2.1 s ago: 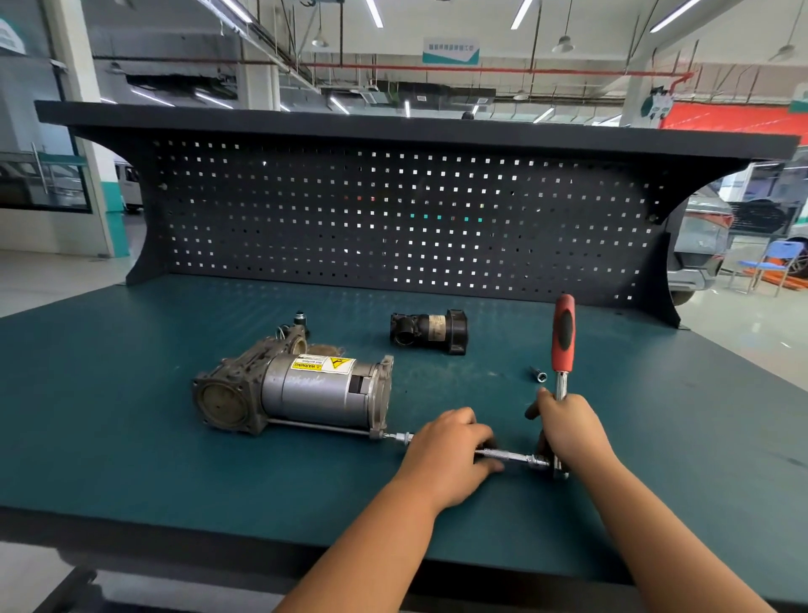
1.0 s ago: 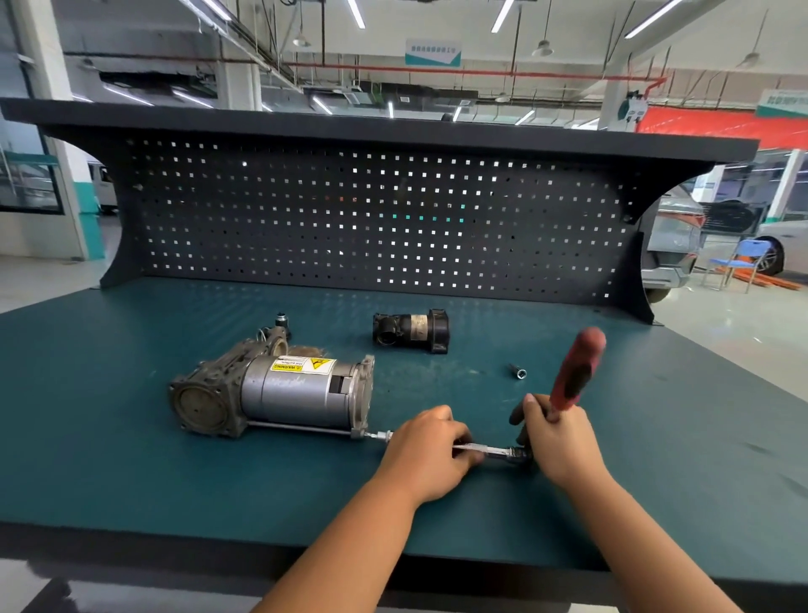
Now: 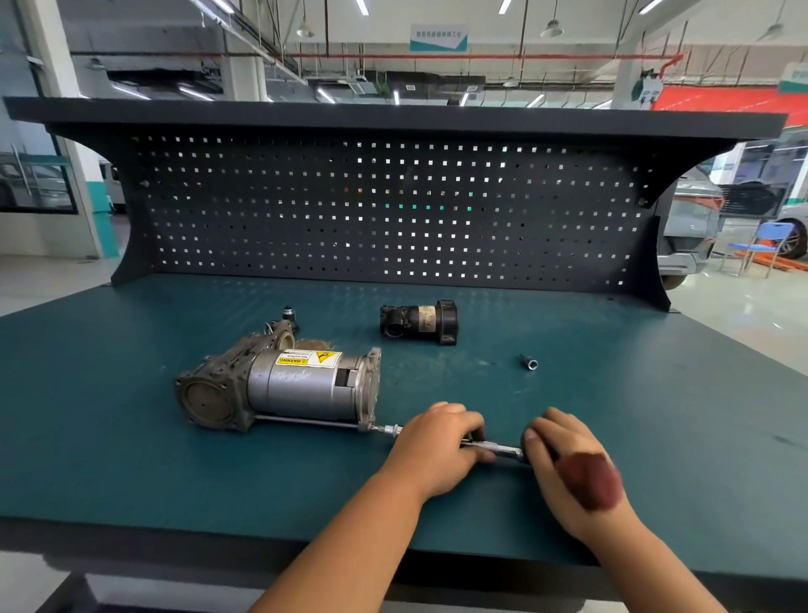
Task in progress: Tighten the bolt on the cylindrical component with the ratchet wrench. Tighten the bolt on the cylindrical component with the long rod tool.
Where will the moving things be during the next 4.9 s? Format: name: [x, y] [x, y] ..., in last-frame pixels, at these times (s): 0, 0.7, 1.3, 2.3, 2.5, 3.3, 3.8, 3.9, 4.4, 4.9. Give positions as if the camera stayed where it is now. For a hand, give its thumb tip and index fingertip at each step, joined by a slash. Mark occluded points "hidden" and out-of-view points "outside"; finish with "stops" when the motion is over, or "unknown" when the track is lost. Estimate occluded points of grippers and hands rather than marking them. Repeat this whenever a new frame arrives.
red-handled ratchet wrench with extension bar: [545, 459] [552, 416] [598, 424] [548, 432] [542, 433] [544, 429] [568, 428] stops
silver cylindrical motor with metal housing: [280, 383] [280, 383] [280, 383] [280, 383] [280, 383] [310, 399] [353, 392] stops
left hand: [497, 449]/[481, 438] [498, 444]/[475, 438] [477, 422]/[501, 401] [468, 401]/[478, 388] [395, 388]/[364, 327] [407, 454]/[404, 360] [449, 441]/[435, 354] [445, 437]/[435, 350] [227, 390]/[200, 389] [207, 373]/[216, 385]
right hand: [524, 431]/[536, 459] [534, 402]/[521, 419] [587, 372]/[578, 407] [477, 433]/[530, 414] [478, 437]/[526, 416] [485, 422]/[521, 417] [425, 429]/[441, 358] [416, 425]/[441, 353] stops

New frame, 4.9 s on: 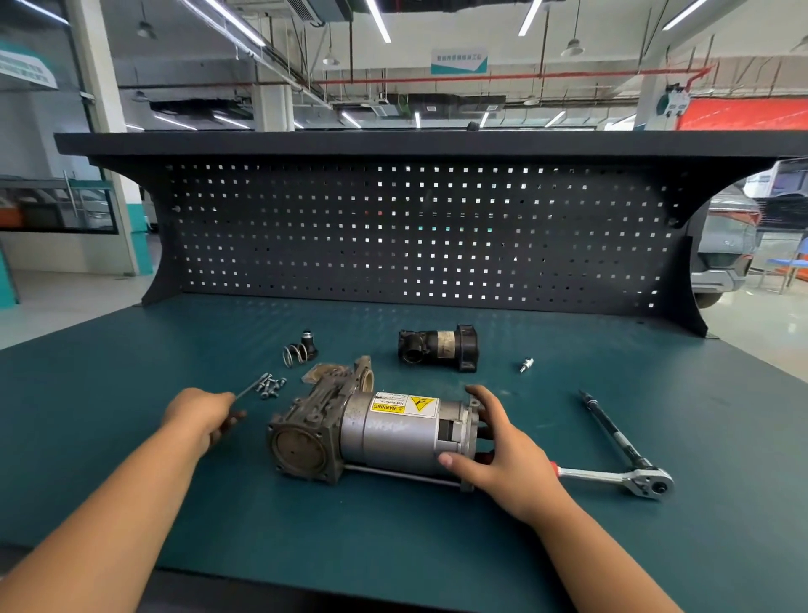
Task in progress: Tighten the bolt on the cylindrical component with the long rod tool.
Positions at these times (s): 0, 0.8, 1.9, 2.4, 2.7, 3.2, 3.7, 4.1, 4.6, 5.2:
long thin metal bolt: [246, 391] [518, 330] [513, 400] [485, 396] [461, 391] [423, 384] stops
left hand: [226, 400]/[234, 413] [495, 406]/[486, 407] [487, 411]/[463, 370] [497, 407]/[461, 370] [445, 382]/[446, 387] [388, 385]/[396, 388] [390, 387]/[393, 385] [394, 383]/[396, 382] [393, 389]/[395, 387] [391, 390]/[391, 388]
right hand: [436, 458]/[463, 382] [487, 352]/[479, 341] [540, 413]/[547, 427] [519, 403]/[507, 390] [516, 399]/[505, 391] [479, 399]/[480, 402] [480, 405]/[481, 404] [483, 406]/[484, 404] [485, 405]/[485, 401] [482, 411]/[484, 400]

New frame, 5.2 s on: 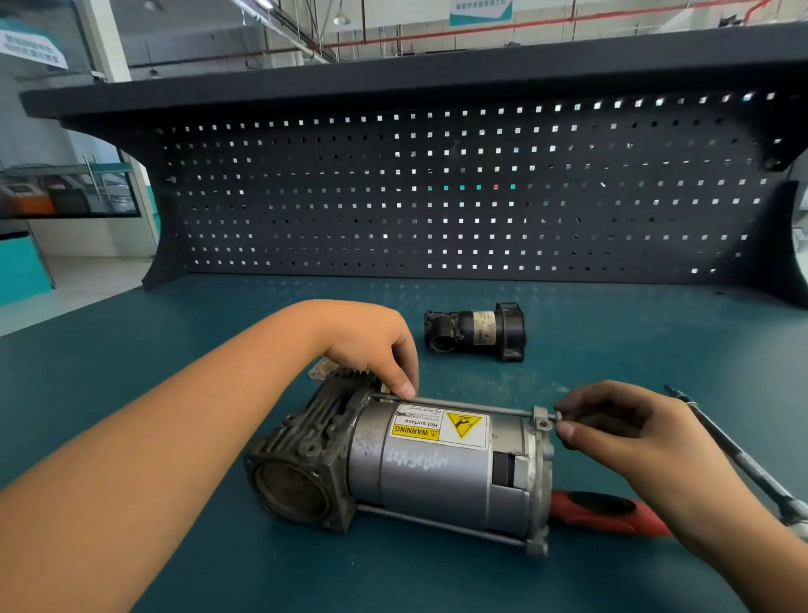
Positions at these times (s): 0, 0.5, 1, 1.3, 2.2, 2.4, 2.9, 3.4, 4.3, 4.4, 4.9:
red-handled ratchet wrench with extension bar: [641, 518] [641, 518] [641, 518] [641, 518] outside outside outside outside outside outside outside
silver cylindrical motor with metal housing: [401, 458] [401, 458] [401, 458] [401, 458] [401, 458] [401, 458] [403, 457] [397, 452] [390, 447] [390, 447] [385, 454]
long thin metal bolt: [471, 407] [473, 407] [492, 409] [488, 409] [487, 406] [487, 406] [522, 415] [501, 413] [473, 406] [472, 407] [455, 406]
left hand: [417, 399]/[417, 397] [422, 399]/[420, 397] [433, 392]/[408, 402] [433, 383]/[404, 403] [634, 413]/[589, 390] [596, 389]/[566, 378] [546, 351]/[551, 399] [550, 353]/[553, 404] [548, 359]/[549, 409] [570, 361]/[547, 404] [746, 483]/[730, 476]
right hand: [549, 431]/[554, 417] [550, 410]/[554, 432] [557, 411]/[591, 463] [641, 465]/[667, 456] outside outside outside outside [796, 338]/[767, 348] [801, 332]/[774, 344] outside

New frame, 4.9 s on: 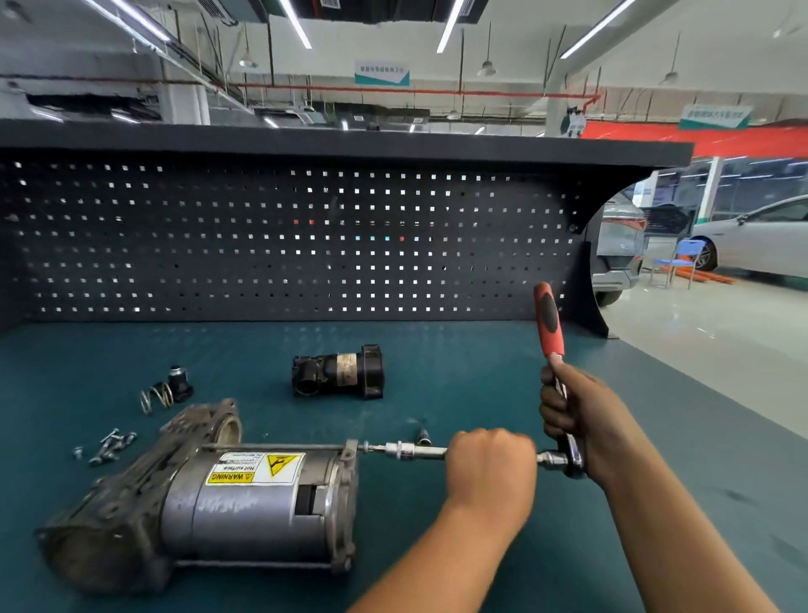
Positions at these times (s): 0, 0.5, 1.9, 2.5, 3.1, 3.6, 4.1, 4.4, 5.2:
red-handled ratchet wrench with extension bar: [566, 417] [614, 508] [625, 507] [613, 455] [572, 451] [612, 439] [576, 425] [605, 429] [594, 429]
left hand: [513, 482]/[506, 478] [502, 446]/[506, 452] [513, 433]/[522, 444] [518, 436]/[517, 442] [518, 437]/[517, 440] [520, 438]/[516, 445] [533, 504]/[523, 491] [518, 448]/[520, 451] [517, 448]/[522, 451]
right hand: [549, 356]/[552, 381] [613, 527]/[564, 477] [558, 469]/[556, 421] [569, 455]/[554, 434] [557, 412]/[572, 470] [568, 447]/[561, 425] [549, 398]/[549, 430] [569, 423]/[556, 427] [563, 416]/[557, 424]

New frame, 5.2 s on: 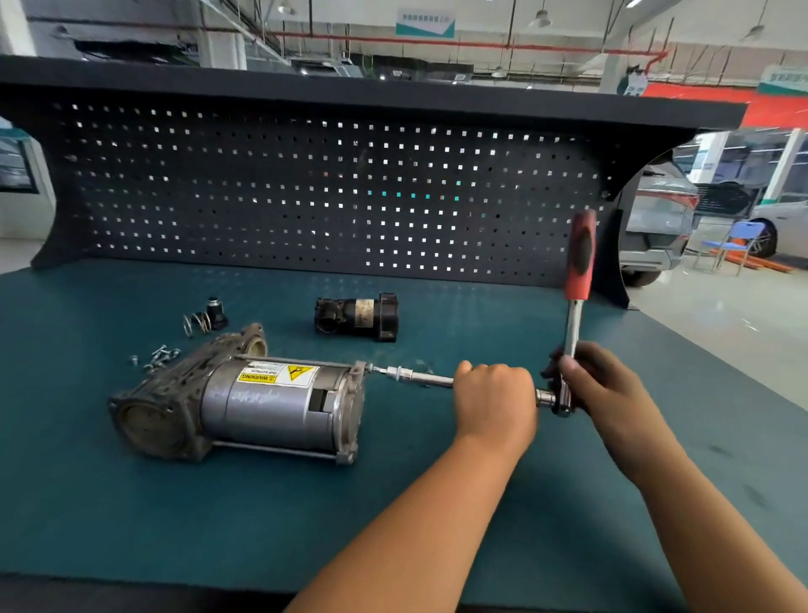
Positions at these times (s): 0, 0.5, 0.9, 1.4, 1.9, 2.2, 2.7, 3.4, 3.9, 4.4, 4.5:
red-handled ratchet wrench with extension bar: [569, 354] [568, 350] [581, 362] [565, 345] [576, 436] [570, 354] [584, 411] [565, 367] [563, 353] [574, 440] [573, 419]
left hand: [511, 385]/[516, 389] [511, 416]/[511, 408] [512, 380]/[513, 385] [510, 404]/[509, 396] [502, 376]/[506, 386] [501, 388]/[507, 397] [504, 382]/[505, 392] [503, 390]/[502, 398] [499, 382]/[504, 390] [502, 381]/[498, 385] [498, 386]/[492, 392]
right hand: [556, 358]/[548, 364] [552, 338]/[542, 355] [566, 367]/[556, 367] [558, 335]/[547, 351] [555, 437]/[549, 416] [550, 360]/[543, 362] [566, 427]/[554, 405] [552, 372]/[542, 382] [547, 318]/[534, 351] [546, 441]/[520, 411] [547, 409]/[537, 387]

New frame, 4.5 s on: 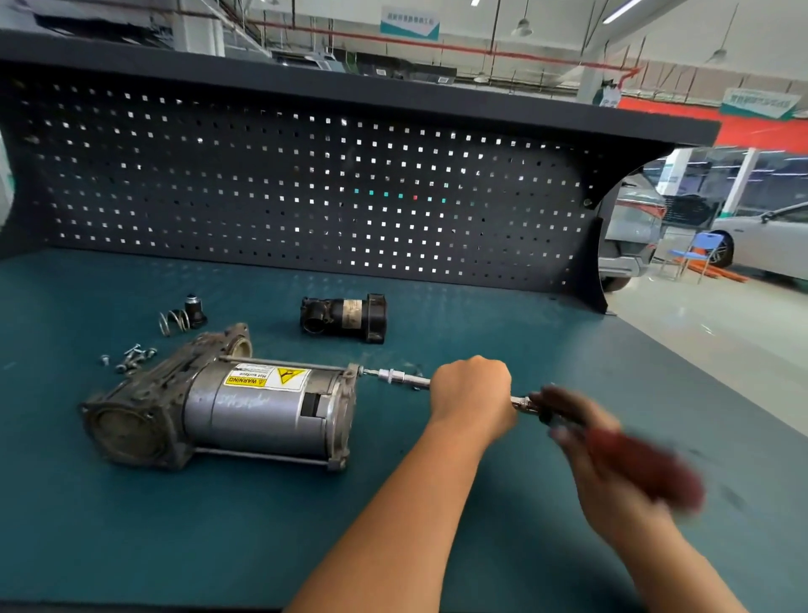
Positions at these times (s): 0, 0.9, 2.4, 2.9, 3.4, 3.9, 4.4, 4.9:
red-handled ratchet wrench with extension bar: [566, 423] [550, 378] [551, 367] [557, 362] [536, 375] [606, 384] [586, 374] [488, 406]
left hand: [490, 390]/[485, 396] [490, 403]/[483, 406] [485, 392]/[479, 401] [488, 383]/[483, 392] [489, 384]/[481, 386] [529, 469]/[515, 437] [462, 482]/[466, 427] [344, 422]/[309, 339]
right hand: [541, 414]/[533, 392] [539, 329]/[528, 336] [558, 317]/[542, 345] [571, 311]/[546, 337] [526, 321]/[512, 356] [606, 317]/[588, 346] [563, 335]/[569, 357] [448, 410]/[467, 414]

